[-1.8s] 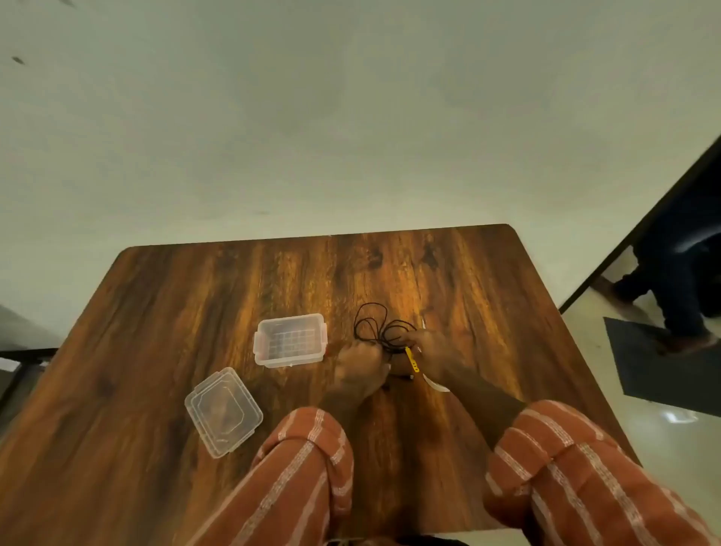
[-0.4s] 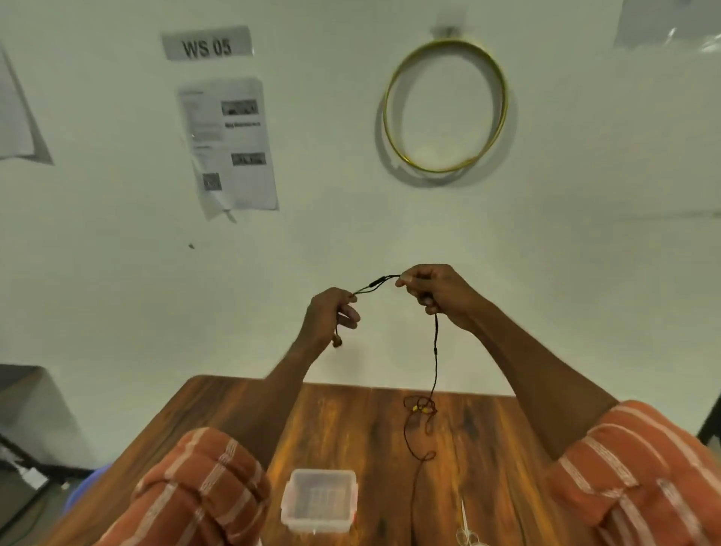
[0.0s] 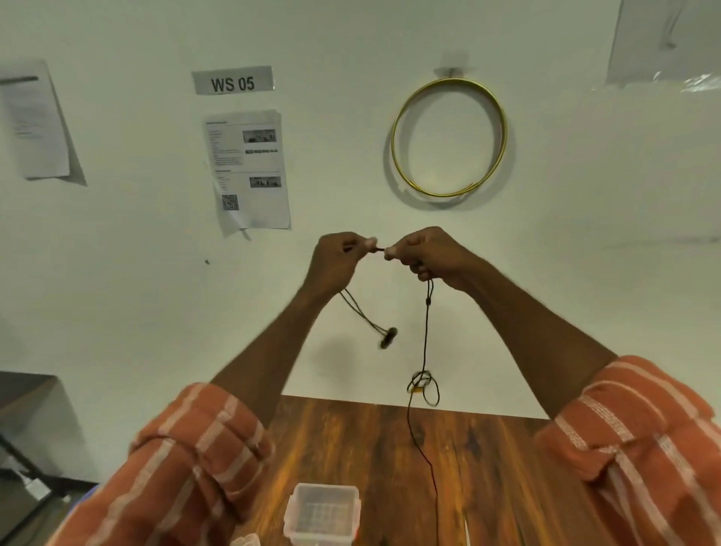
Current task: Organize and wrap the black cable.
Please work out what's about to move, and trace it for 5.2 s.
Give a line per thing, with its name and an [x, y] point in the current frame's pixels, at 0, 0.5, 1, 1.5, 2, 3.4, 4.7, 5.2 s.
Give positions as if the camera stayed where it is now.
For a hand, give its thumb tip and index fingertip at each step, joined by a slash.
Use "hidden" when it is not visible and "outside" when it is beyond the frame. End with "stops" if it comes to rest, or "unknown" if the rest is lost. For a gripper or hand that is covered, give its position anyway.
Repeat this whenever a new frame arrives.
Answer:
black cable with yellow tag: [428, 310] [428, 238] [409, 242] [423, 199] [394, 208] [388, 445] [446, 370] [369, 347]
left hand: [372, 238]/[372, 251] [318, 267]/[324, 292] [389, 233]/[387, 252] [389, 149]/[397, 164] [363, 154]/[370, 165] [358, 371]/[359, 394] [363, 320]/[377, 331] [313, 225]/[333, 222]
right hand: [391, 251]/[391, 261] [407, 232]/[406, 238] [417, 237]/[420, 240] [437, 284]/[435, 296] [421, 294]/[415, 289] [386, 332]/[401, 330] [397, 286]/[393, 308] [377, 364]/[366, 381]

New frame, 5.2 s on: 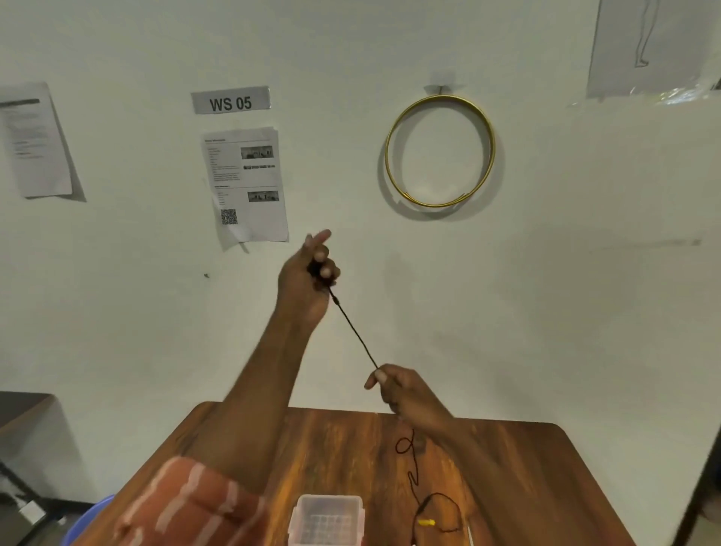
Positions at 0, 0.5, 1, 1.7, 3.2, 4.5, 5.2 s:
black cable with yellow tag: [370, 355] [401, 296] [360, 298] [394, 297] [388, 323] [391, 349] [388, 404]
left hand: [313, 238]/[332, 236] [376, 317]/[402, 330] [320, 217]/[330, 217] [363, 261]/[400, 260] [384, 313]/[411, 334] [380, 319]/[384, 345] [391, 378]/[390, 394]
right hand: [378, 371]/[367, 389] [424, 268]/[414, 284] [388, 350]/[375, 355] [397, 314]/[391, 331] [417, 276]/[414, 295] [406, 335]/[394, 365] [399, 388]/[396, 402]

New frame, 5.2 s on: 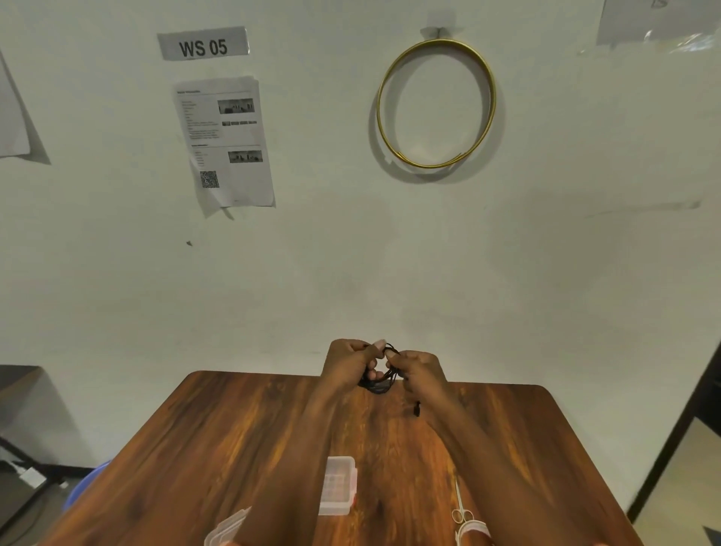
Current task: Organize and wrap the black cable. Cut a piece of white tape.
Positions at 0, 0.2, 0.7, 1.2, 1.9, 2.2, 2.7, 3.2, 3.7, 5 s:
black cable with yellow tag: [380, 370] [383, 376] [386, 472] outside outside outside outside stops
roll of white tape: [473, 534] [473, 534] [473, 534] [473, 534] [473, 534] [476, 541] [442, 418] [417, 374] [420, 391] [395, 462]
small metal scissors: [461, 505] [461, 505] [461, 505] [461, 505] [461, 505] [461, 505] [461, 505] [461, 505] [461, 505] [443, 499]
left hand: [383, 344]/[382, 360] [381, 348]/[382, 365] [375, 457]/[384, 463] [374, 532]/[373, 529] [364, 518]/[359, 516] [387, 496]/[383, 488] [429, 413]/[424, 396] [402, 360]/[401, 359] [396, 371]/[399, 372] [372, 452]/[368, 442]
right hand: [391, 354]/[388, 368] [392, 359]/[392, 376] [395, 471]/[391, 469] [396, 543]/[399, 537] [402, 525]/[411, 523] outside [448, 434]/[445, 423] [427, 382]/[422, 372] [421, 389]/[421, 383] [450, 506]/[442, 500]

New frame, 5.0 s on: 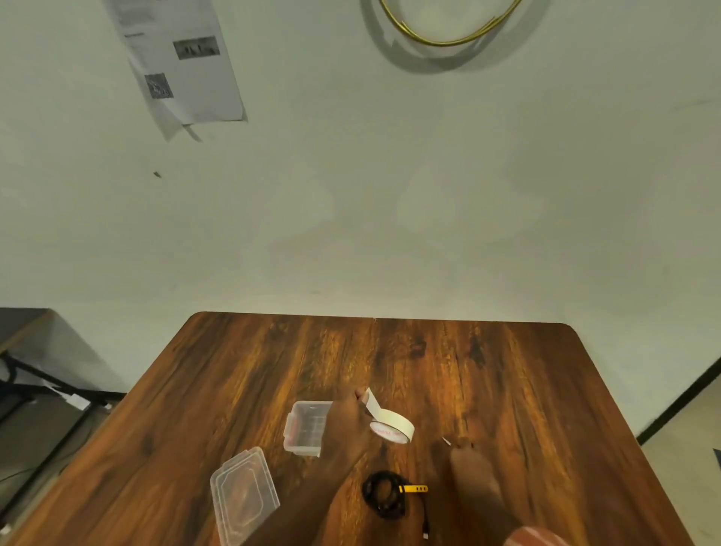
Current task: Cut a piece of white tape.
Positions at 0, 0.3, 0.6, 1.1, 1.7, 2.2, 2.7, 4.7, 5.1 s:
roll of white tape: [392, 426] [398, 432] [398, 418] [398, 398] [426, 366] [431, 365] [433, 368] [438, 427] [445, 423]
small metal scissors: [449, 444] [455, 448] [453, 441] [448, 428] [402, 397] [405, 391] [402, 389] hidden [483, 504]
piece of white tape: hidden hidden hidden hidden hidden hidden hidden [421, 405] [420, 386]

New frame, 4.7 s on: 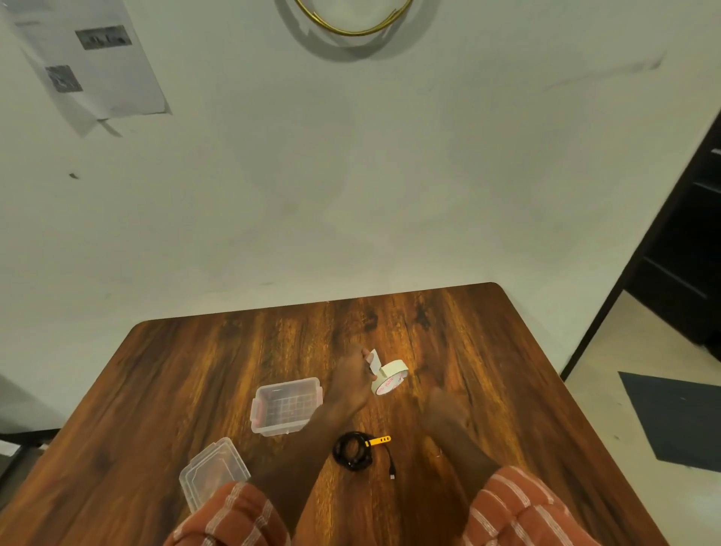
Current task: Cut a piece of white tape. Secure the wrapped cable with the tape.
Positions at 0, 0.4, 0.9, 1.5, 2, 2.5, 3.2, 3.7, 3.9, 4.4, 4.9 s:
black cable with yellow tag: [355, 450] [355, 450] [355, 450] [355, 450] [355, 450] [355, 450] [360, 453] [361, 414] [361, 394] [362, 386] [359, 394]
roll of white tape: [390, 377] [395, 372] [424, 403] [419, 388] stops
piece of white tape: [374, 361] [371, 344] [356, 359] [371, 374] [379, 362] [377, 382] [416, 453] [393, 422] [373, 405] [365, 389] [366, 374]
left hand: [375, 363]/[371, 354] [364, 345]/[366, 341] [349, 355]/[349, 353] [367, 374]/[369, 371] [370, 368]/[370, 363] [363, 378]/[368, 373] [354, 436]/[349, 430] [360, 404]/[367, 410] [360, 384]/[372, 390] [361, 378]/[371, 373] [356, 377]/[371, 365]
right hand: [418, 397]/[423, 390] [405, 369]/[406, 355] [436, 393]/[426, 394] [426, 387]/[430, 405] [393, 369]/[376, 393] [380, 390]/[380, 395] [415, 458]/[416, 466] [391, 429]/[395, 428] [374, 409]/[379, 410] [363, 394]/[366, 391] [370, 391]/[359, 376]

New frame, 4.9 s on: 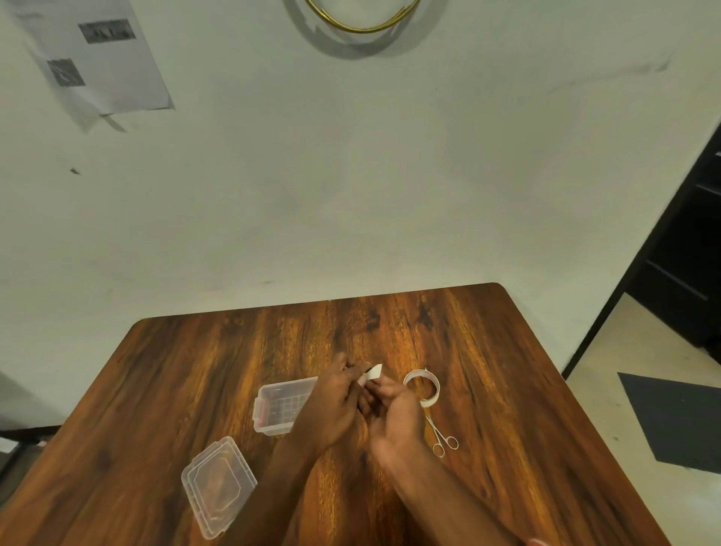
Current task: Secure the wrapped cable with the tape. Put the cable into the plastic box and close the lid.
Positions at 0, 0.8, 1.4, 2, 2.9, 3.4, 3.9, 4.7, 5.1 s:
black cable with yellow tag: [365, 394] [369, 379] [375, 355] [368, 353] [337, 346] [278, 354] [291, 398] [340, 414] [357, 421]
piece of white tape: [372, 374] [383, 349] [377, 318] [372, 324] [342, 321] [274, 340] [284, 385] [333, 401] [353, 408]
clear plastic box: [285, 405] [285, 405] [285, 405] [285, 405] [285, 405] [285, 405] [285, 405] [332, 403] [350, 409]
left hand: [362, 377]/[377, 365] [367, 352]/[378, 336] [375, 330]/[388, 326] [374, 322]/[352, 296] [336, 328]/[338, 320] [270, 346]/[272, 342] [286, 396]/[279, 402] [330, 408]/[326, 405] [304, 409]/[302, 406]
right hand: [376, 391]/[365, 377] [383, 363]/[386, 349] [391, 326]/[387, 308] [382, 323]/[381, 321] [344, 324]/[340, 338] [301, 367]/[295, 360] [306, 396]/[298, 394] [359, 412]/[363, 400] [377, 417]/[381, 406]

